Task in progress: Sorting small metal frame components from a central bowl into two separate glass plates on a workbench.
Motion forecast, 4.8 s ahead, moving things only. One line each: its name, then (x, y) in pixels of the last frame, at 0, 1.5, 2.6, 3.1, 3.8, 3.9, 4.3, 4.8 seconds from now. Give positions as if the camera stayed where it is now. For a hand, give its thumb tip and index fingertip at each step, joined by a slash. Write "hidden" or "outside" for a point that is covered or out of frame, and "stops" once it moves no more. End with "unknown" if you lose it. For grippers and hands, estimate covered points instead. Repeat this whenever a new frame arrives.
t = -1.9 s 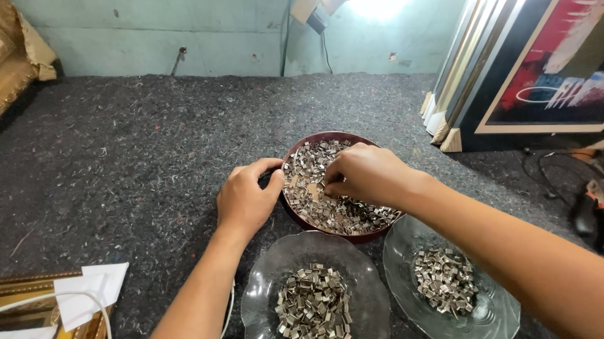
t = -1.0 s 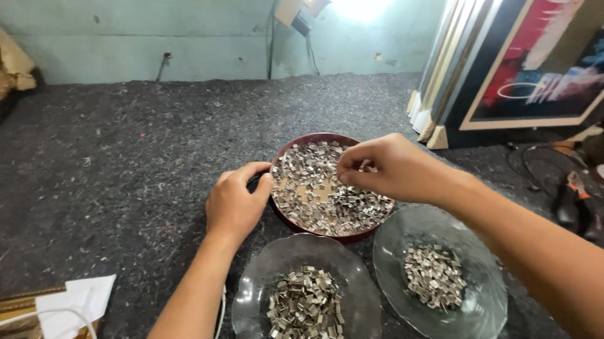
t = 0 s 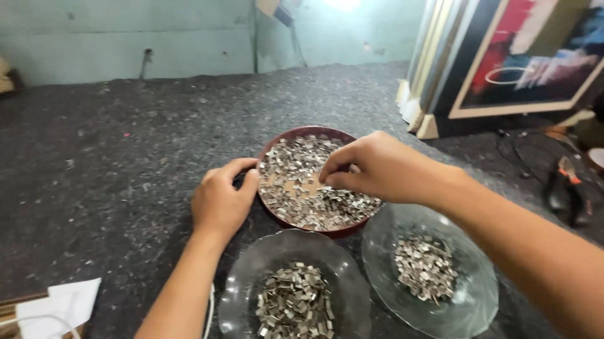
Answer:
right hand: (329, 184)/(324, 183) (311, 180)/(310, 179) (290, 191)/(299, 183) (428, 232)/(424, 237) (306, 199)/(310, 201) (292, 162)/(287, 171) (325, 188)/(330, 187) (322, 186)/(315, 178)

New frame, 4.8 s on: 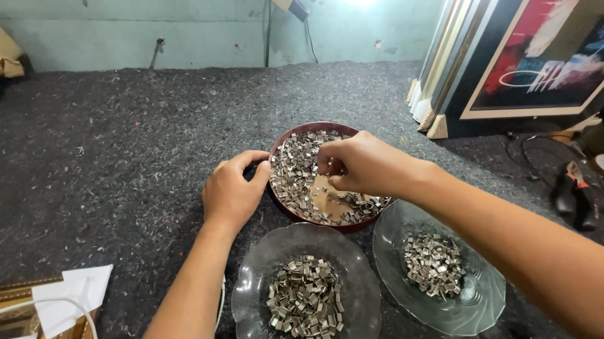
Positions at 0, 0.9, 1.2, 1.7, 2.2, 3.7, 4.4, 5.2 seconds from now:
right hand: (333, 182)/(326, 174) (336, 183)/(334, 177) (330, 200)/(330, 200) (329, 200)/(331, 198) (325, 195)/(321, 192) (330, 165)/(321, 156) (369, 156)/(356, 151) (330, 173)/(341, 170)

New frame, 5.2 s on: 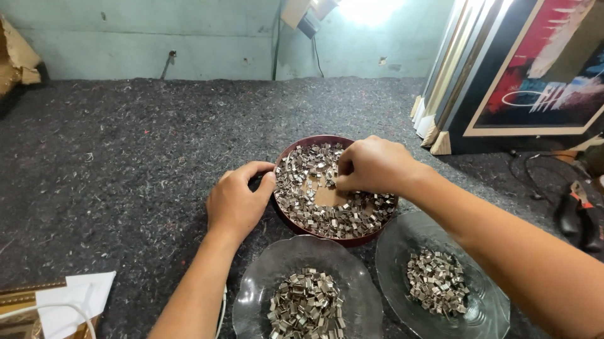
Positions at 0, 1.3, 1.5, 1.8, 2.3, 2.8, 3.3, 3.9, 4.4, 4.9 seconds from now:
right hand: (335, 185)/(346, 183) (356, 167)/(357, 163) (366, 168)/(360, 167) (353, 175)/(352, 172) (360, 175)/(358, 173) (349, 180)/(352, 179) (433, 199)/(426, 207) (409, 193)/(398, 191) (350, 182)/(353, 179) (360, 186)/(360, 183)

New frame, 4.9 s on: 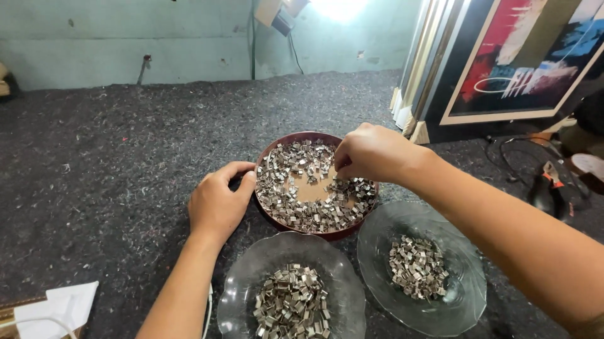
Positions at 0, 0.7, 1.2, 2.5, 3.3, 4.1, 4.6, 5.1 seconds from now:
right hand: (339, 177)/(340, 175) (332, 175)/(332, 172) (334, 168)/(332, 167) (332, 173)/(335, 171) (386, 199)/(375, 195) (305, 176)/(299, 172) (304, 177)/(303, 176) (449, 253)/(426, 249)

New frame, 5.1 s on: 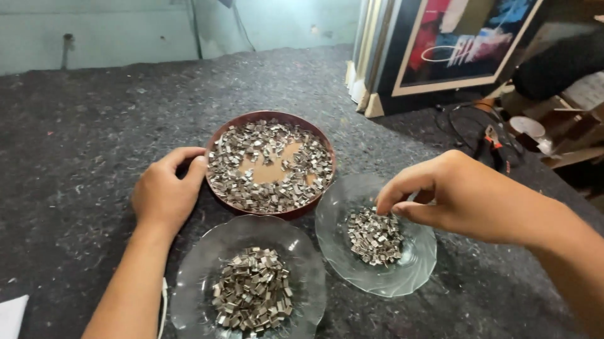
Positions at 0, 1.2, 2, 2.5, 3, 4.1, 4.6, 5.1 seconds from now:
small silver metal clip: hidden hidden hidden hidden hidden (273, 171) (324, 154) hidden
right hand: (397, 215)/(376, 214) (295, 149)/(291, 145) (265, 160)/(258, 159) (263, 168)/(259, 167) (262, 168)/(258, 165) (278, 169)/(275, 169) (331, 157)/(328, 156) (365, 188)/(347, 179)

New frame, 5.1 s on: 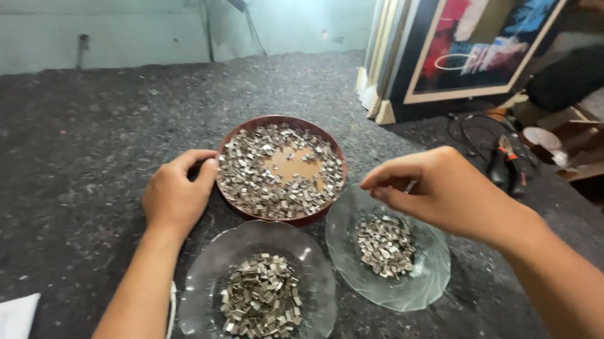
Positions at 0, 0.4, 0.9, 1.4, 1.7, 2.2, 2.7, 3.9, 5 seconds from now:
small silver metal clip: hidden hidden hidden hidden hidden (288, 156) (344, 155) hidden hidden
right hand: (377, 199)/(358, 188) (275, 164)/(278, 163) (277, 174)/(272, 177) (291, 140)/(287, 136) (290, 156)/(287, 152) (295, 154)/(291, 153) (349, 153)/(339, 158) (314, 128)/(297, 129) (324, 167)/(324, 165)

